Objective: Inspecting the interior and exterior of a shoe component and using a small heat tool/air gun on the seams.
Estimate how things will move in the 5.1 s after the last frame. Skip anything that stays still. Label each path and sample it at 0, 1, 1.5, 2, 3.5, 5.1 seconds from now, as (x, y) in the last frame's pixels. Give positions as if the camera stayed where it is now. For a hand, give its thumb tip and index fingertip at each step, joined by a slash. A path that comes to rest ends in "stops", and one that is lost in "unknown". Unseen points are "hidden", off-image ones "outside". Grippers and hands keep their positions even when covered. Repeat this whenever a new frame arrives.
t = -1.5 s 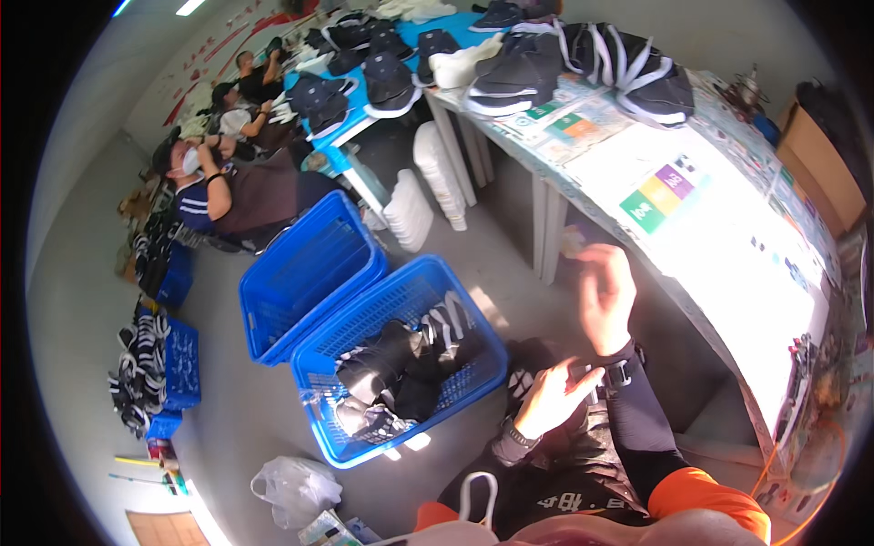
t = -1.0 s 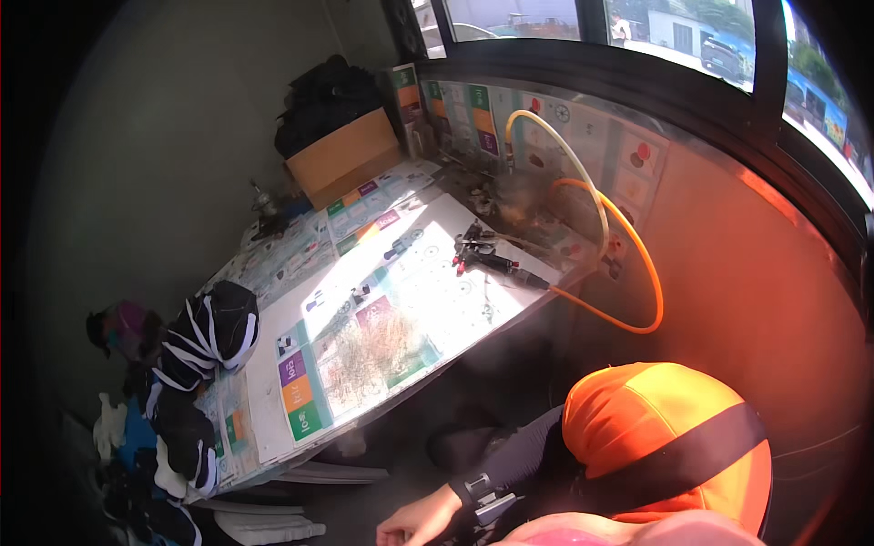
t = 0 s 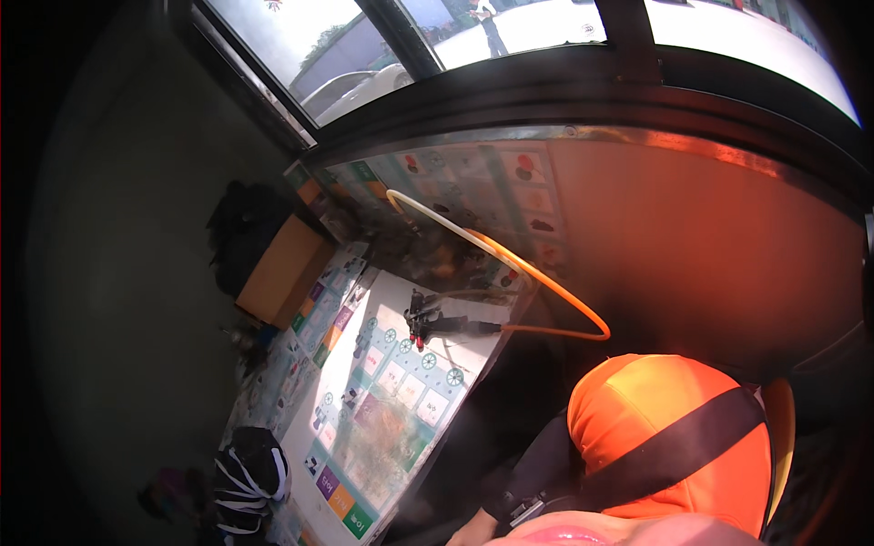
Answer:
left hand: (417, 284)/(412, 284) (471, 510)/(468, 511) outside outside outside (470, 545)/outside
right hand: outside (497, 502)/(471, 477) (492, 489)/(465, 469) (493, 479)/(468, 461) (310, 372)/(282, 406) outside/(420, 538)

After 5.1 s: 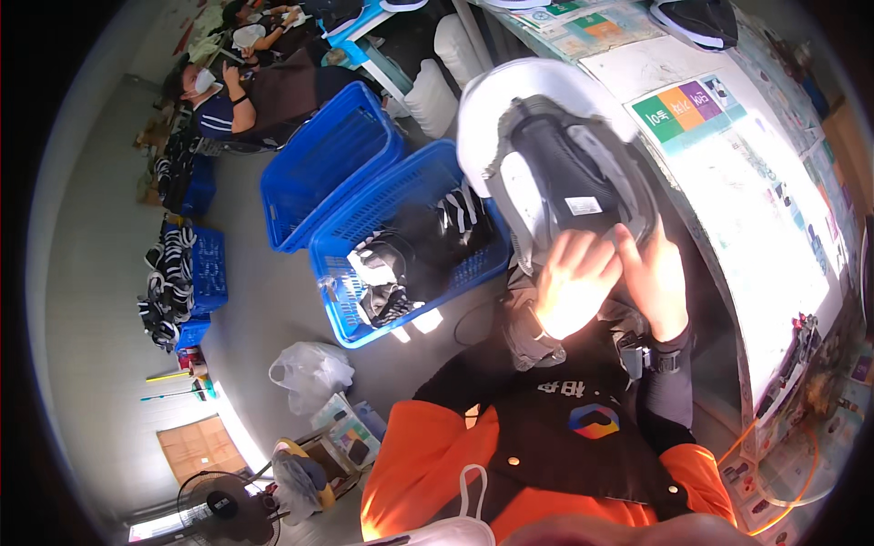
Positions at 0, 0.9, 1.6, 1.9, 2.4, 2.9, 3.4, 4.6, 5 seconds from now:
black cap with white trim: (557, 164) (592, 272) (582, 286) (571, 288) (560, 289) (551, 283) (554, 282) (535, 257) (599, 239)
left hand: (611, 268)/(608, 258) (579, 258)/(577, 223) (571, 244)/(571, 235) (550, 226)/(544, 226) (525, 231)/(532, 238) (508, 235)/(517, 240) (505, 239)/(511, 248) (491, 235)/(492, 246) (592, 205)/(579, 161)
right hand: (625, 227)/(640, 209) (638, 249)/(644, 236) (632, 256)/(635, 252) (617, 249)/(621, 254) (614, 260)/(615, 261) (646, 257)/(680, 160) (693, 277)/(829, 201) (585, 261)/(599, 201) (670, 236)/(685, 189)

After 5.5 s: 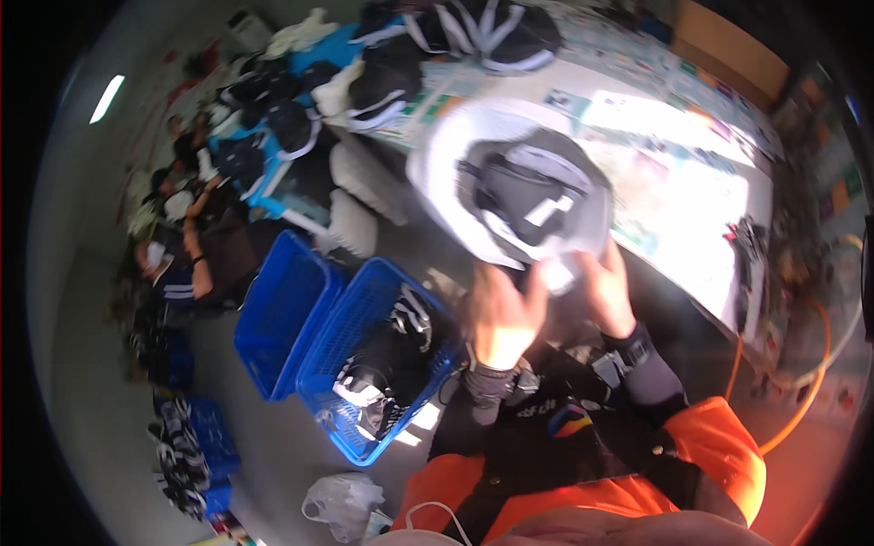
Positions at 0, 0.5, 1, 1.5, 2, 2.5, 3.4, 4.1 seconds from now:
black cap with white trim: (516, 188) (568, 199) (595, 192) (599, 210) (628, 191) (631, 187) (634, 183) (640, 169)
black air gun with red knobs: (747, 259) (747, 259) (747, 259) (747, 259) (747, 259) (747, 259) (743, 231) (694, 222)
left hand: (535, 265)/(498, 241) (526, 232)/(499, 190) (526, 208)/(532, 194) (546, 171)/(561, 156) (588, 142)/(596, 141) (606, 142)/(598, 138) (641, 147)/(647, 121) (658, 143)/(650, 122)
right hand: (579, 248)/(579, 222) (616, 233)/(639, 197) (663, 238)/(669, 216) (652, 237)/(658, 216) (665, 219)/(673, 206) (690, 230)/(694, 216) (743, 237)/(749, 240) (695, 242)/(692, 230)

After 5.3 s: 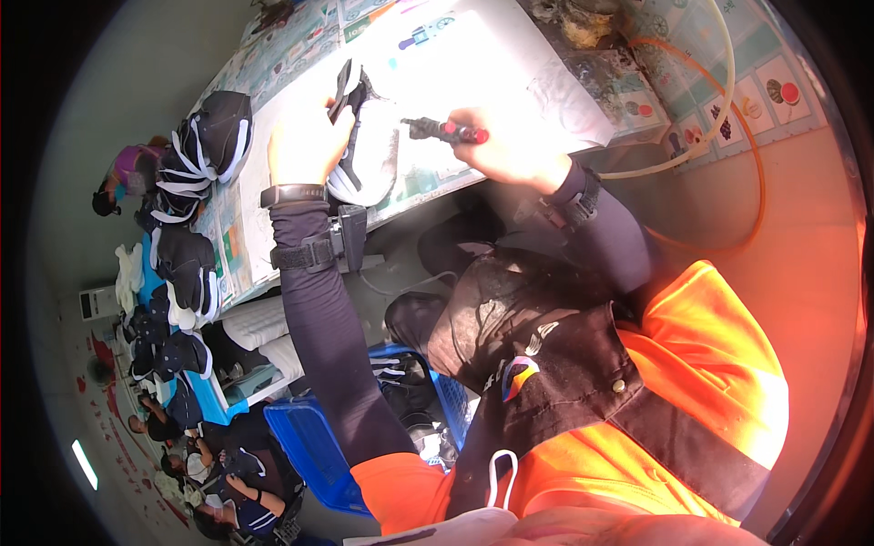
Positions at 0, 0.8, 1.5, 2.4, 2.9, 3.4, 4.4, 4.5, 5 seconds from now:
black cap with white trim: (359, 139) (356, 112) (343, 109) (341, 130) (332, 151) (321, 133) (329, 159) (329, 161) (332, 166)
black air gun with red knobs: (445, 131) (422, 121) (419, 121) (419, 145) (424, 140) (427, 126) (403, 158) (411, 130) (410, 162)
left hand: (347, 106)/(330, 96) (324, 123)/(314, 118) (303, 140)/(298, 122) (294, 132)/(283, 117) (279, 135)/(284, 134) (288, 123)/(290, 113) (292, 123)/(280, 130) (292, 125)/(280, 133) (291, 129)/(282, 137)
right hand: (460, 141)/(459, 131) (441, 126)/(428, 113) (437, 137)/(428, 123) (446, 146)/(435, 139) (445, 159)/(431, 141) (455, 134)/(447, 124) (427, 159)/(416, 154) (431, 143)/(422, 133) (430, 172)/(419, 168)

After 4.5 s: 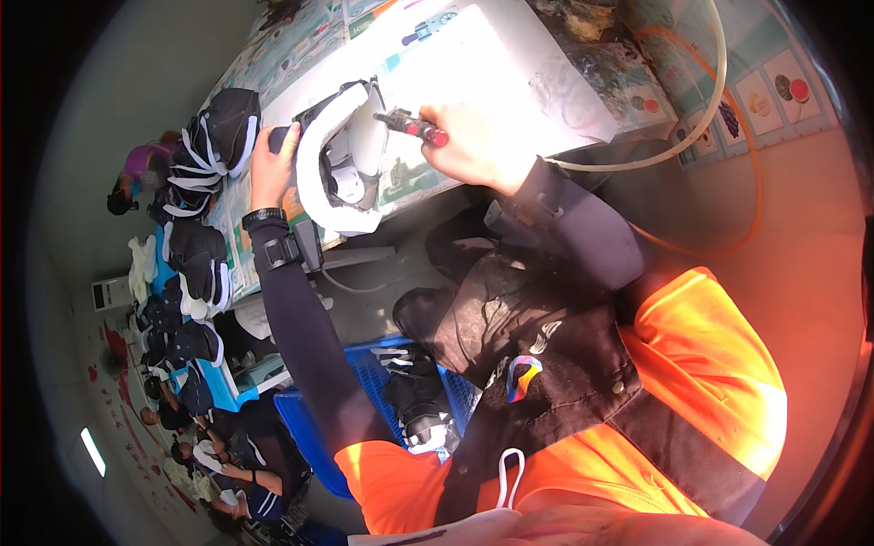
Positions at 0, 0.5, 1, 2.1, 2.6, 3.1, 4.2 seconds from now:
black cap with white trim: (335, 157) (338, 161) (328, 187) (355, 157) (356, 157) (357, 157) (295, 170)
black air gun with red knobs: (411, 127) (411, 158) (410, 158) (423, 131) (419, 156) (426, 161) (528, 75)
left hand: (297, 123)/(286, 130) (297, 126)/(289, 134) (278, 164)/(278, 172) (309, 114)/(312, 122) (309, 112)/(312, 121) (310, 112)/(312, 119) (231, 180)/(238, 188)
right hand: (430, 140)/(423, 130) (430, 169)/(420, 164) (431, 176)/(419, 158) (437, 140)/(435, 140) (436, 160)/(435, 159) (445, 168)/(443, 169) (536, 99)/(518, 77)

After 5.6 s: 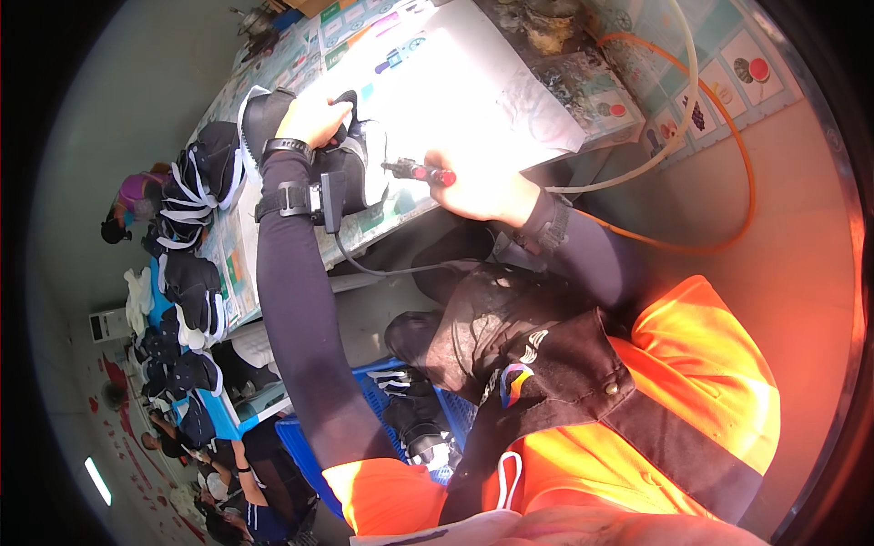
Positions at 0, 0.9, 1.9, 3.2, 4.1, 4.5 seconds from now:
black cap with white trim: (317, 150) (268, 110) (318, 144) (328, 177) stops
black air gun with red knobs: (418, 172) (438, 133) (429, 124) (430, 149) (431, 145) (426, 152)
left hand: (348, 102)/(338, 109) (294, 105)/(290, 98) (360, 134)/(351, 137) (383, 188)/(363, 181) (391, 191)/(367, 185) (390, 191)/(367, 188)
right hand: (435, 169)/(440, 169) (457, 164)/(441, 147) (447, 125)/(446, 119) (451, 153)/(445, 144) (446, 152)/(432, 137) (446, 159)/(436, 144)

